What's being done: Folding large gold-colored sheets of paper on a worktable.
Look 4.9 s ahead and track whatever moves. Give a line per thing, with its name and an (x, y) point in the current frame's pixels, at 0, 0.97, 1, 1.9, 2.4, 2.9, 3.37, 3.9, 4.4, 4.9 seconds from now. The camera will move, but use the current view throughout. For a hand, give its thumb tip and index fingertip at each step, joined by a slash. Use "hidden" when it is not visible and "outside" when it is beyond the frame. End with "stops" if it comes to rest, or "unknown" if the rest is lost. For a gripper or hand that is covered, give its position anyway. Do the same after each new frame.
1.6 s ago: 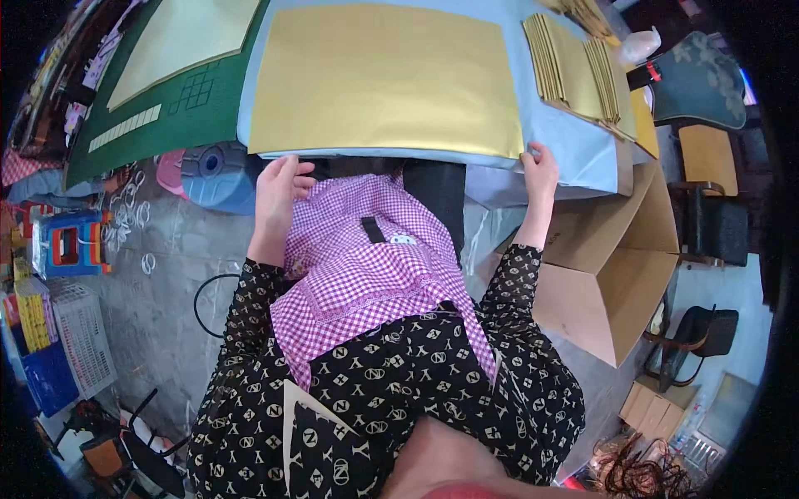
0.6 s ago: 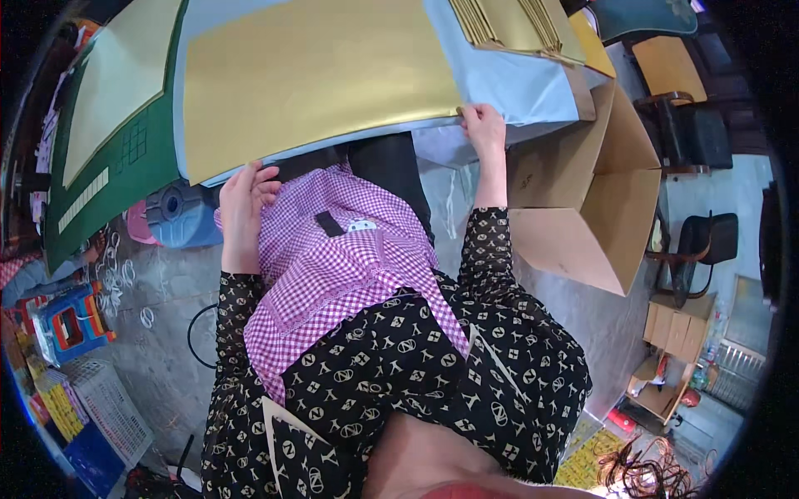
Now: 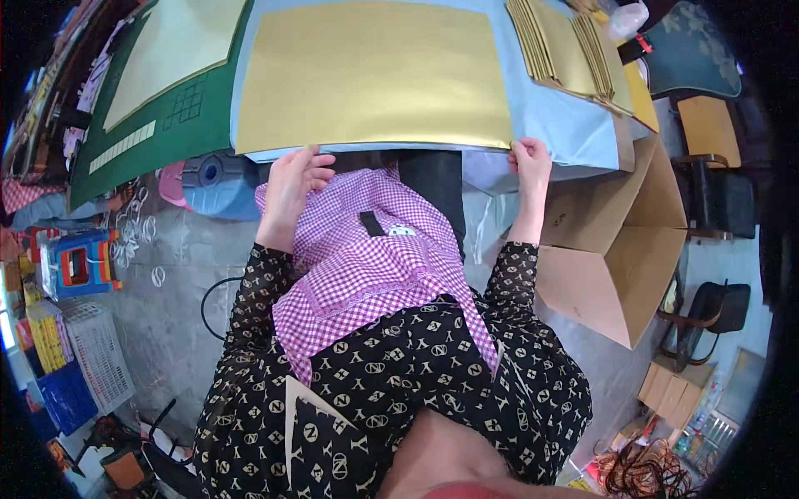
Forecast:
large gold paper sheet: (376, 67) (396, 67) (400, 68) (380, 60) (382, 68) (383, 68) (370, 48) (364, 32) (366, 35) (370, 45)
left hand: (309, 145)/(319, 150) (303, 83)/(311, 91) (304, 78)/(311, 87) (298, 139)/(287, 126) (300, 151)/(293, 134) (297, 158)/(289, 142) (294, 152)/(288, 140) (311, 159)/(303, 150) (311, 171)/(305, 162) (312, 178)/(305, 169)
right hand: (515, 142)/(517, 142) (451, 198)/(452, 188) (445, 198)/(446, 188) (316, 166)/(306, 156) (331, 165)/(318, 162) (337, 182)/(339, 144) (465, 114)/(481, 93) (337, 161)/(313, 132) (328, 143)/(306, 118) (307, 80)/(295, 60)

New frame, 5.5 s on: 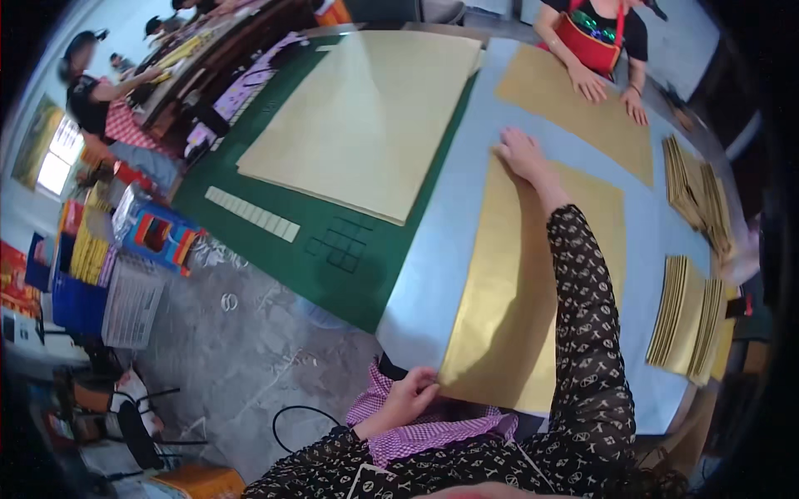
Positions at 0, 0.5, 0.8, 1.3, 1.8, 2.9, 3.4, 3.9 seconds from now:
left hand: (434, 386)/(432, 374) (357, 359)/(359, 335) unknown
right hand: (498, 149)/(501, 134) (537, 275)/(541, 243) (545, 324)/(556, 292) (537, 341)/(551, 311) (534, 346)/(547, 317) (527, 342)/(547, 303) (600, 253)/(612, 232) (592, 233)/(605, 212)

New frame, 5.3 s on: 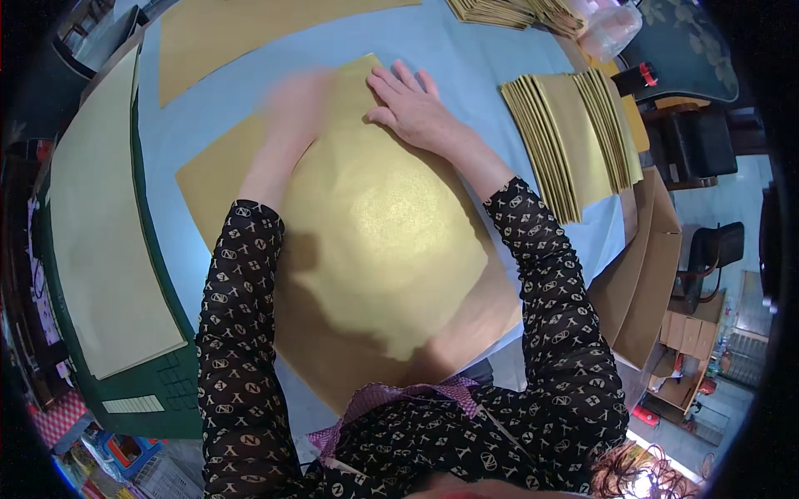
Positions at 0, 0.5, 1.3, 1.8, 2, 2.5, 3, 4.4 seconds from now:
left hand: (320, 90)/(326, 70) (324, 89)/(328, 69) (325, 92)/(327, 72) (325, 92)/(327, 75) (326, 92)/(329, 75) (304, 121)/(297, 96) (210, 194)/(190, 169) (202, 188)/(185, 163)
right hand: (370, 115)/(373, 79) (365, 107)/(370, 73) (358, 98)/(363, 66) (355, 125)/(355, 87) (348, 122)/(349, 83) (357, 104)/(359, 68) (351, 101)/(354, 65) (296, 216)/(294, 179)

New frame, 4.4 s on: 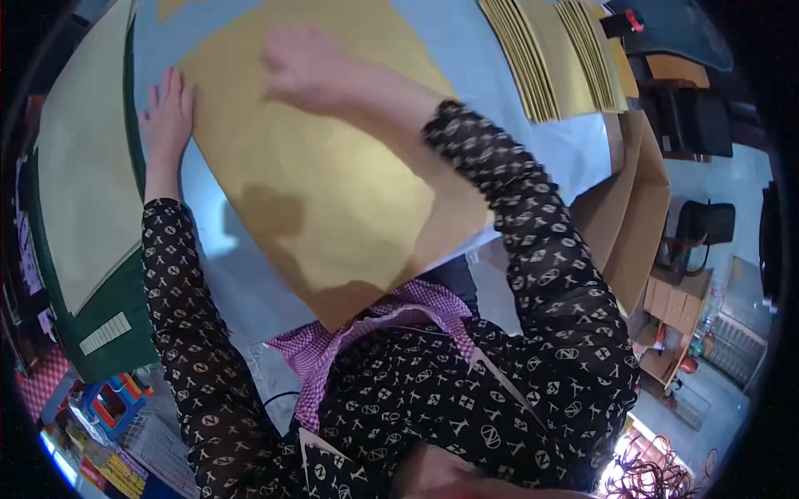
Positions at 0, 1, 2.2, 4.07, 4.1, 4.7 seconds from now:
left hand: (195, 84)/(181, 64) (196, 76)/(181, 56) (193, 74)/(173, 55) (300, 289)/(309, 255) (299, 288)/(309, 255) (298, 286)/(316, 262)
right hand: (283, 94)/(285, 64) (311, 201)/(308, 151) (397, 189)/(404, 141) (459, 171)/(477, 137) (469, 174)/(489, 141) (504, 197)/(518, 176)

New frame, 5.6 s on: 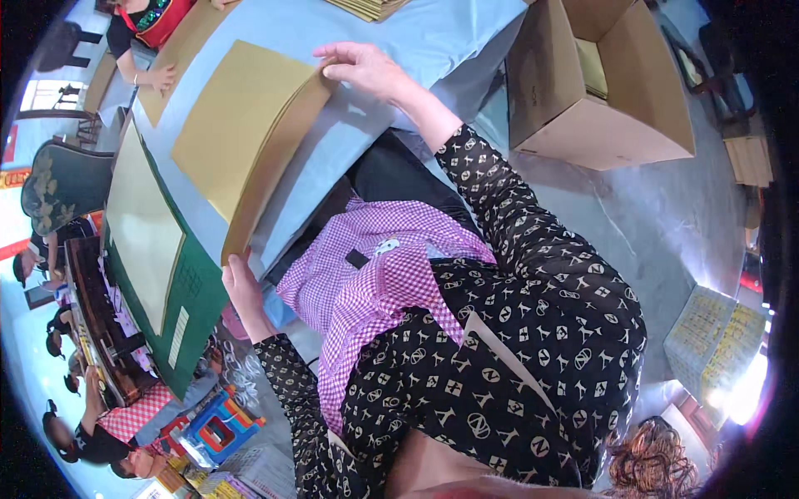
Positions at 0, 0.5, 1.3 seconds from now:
large gold paper sheet: (247, 137) (246, 136) (276, 160)
left hand: (231, 254)/(238, 243) (213, 265)/(218, 246) (264, 287)/(264, 273)
right hand: (328, 72)/(317, 49) (301, 75)/(293, 68) (389, 160)/(376, 154)

